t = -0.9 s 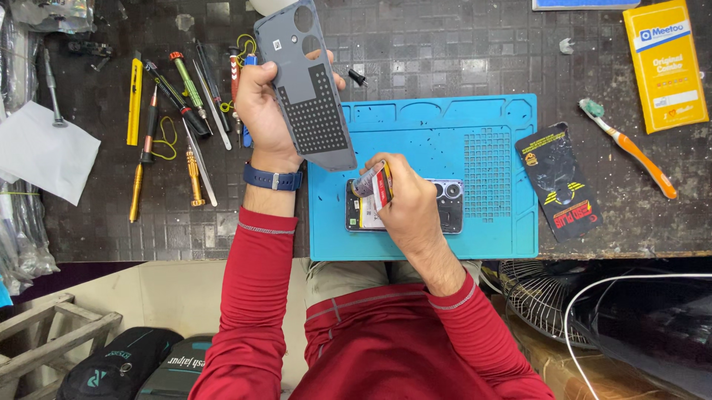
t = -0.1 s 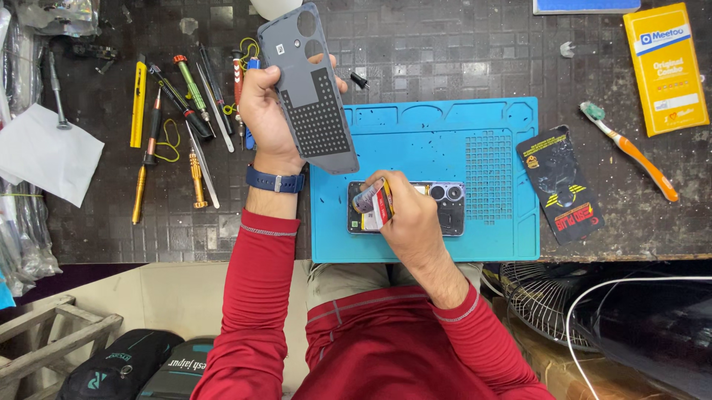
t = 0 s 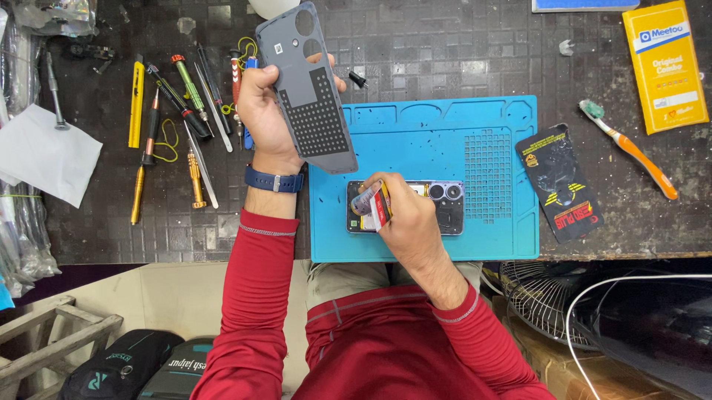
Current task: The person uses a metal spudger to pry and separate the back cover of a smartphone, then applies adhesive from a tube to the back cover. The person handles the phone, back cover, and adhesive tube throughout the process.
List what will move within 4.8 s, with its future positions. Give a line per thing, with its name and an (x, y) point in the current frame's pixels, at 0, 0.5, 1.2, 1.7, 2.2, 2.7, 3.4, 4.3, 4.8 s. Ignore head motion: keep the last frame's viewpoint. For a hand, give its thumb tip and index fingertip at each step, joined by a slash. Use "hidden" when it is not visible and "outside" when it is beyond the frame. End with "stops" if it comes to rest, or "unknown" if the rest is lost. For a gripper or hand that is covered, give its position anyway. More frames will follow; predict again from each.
adhesive tube: (372, 201) (371, 211) (380, 222) (393, 222) (408, 220) (422, 221) (442, 224) (479, 223) (441, 228)
right hand: (372, 197)/(371, 182) (371, 208)/(370, 193) (379, 212)/(379, 204) (399, 213)/(395, 202) (411, 209)/(407, 203) (427, 207)/(422, 203) (450, 206)/(446, 203) (487, 216)/(459, 208) (450, 219)/(435, 210)

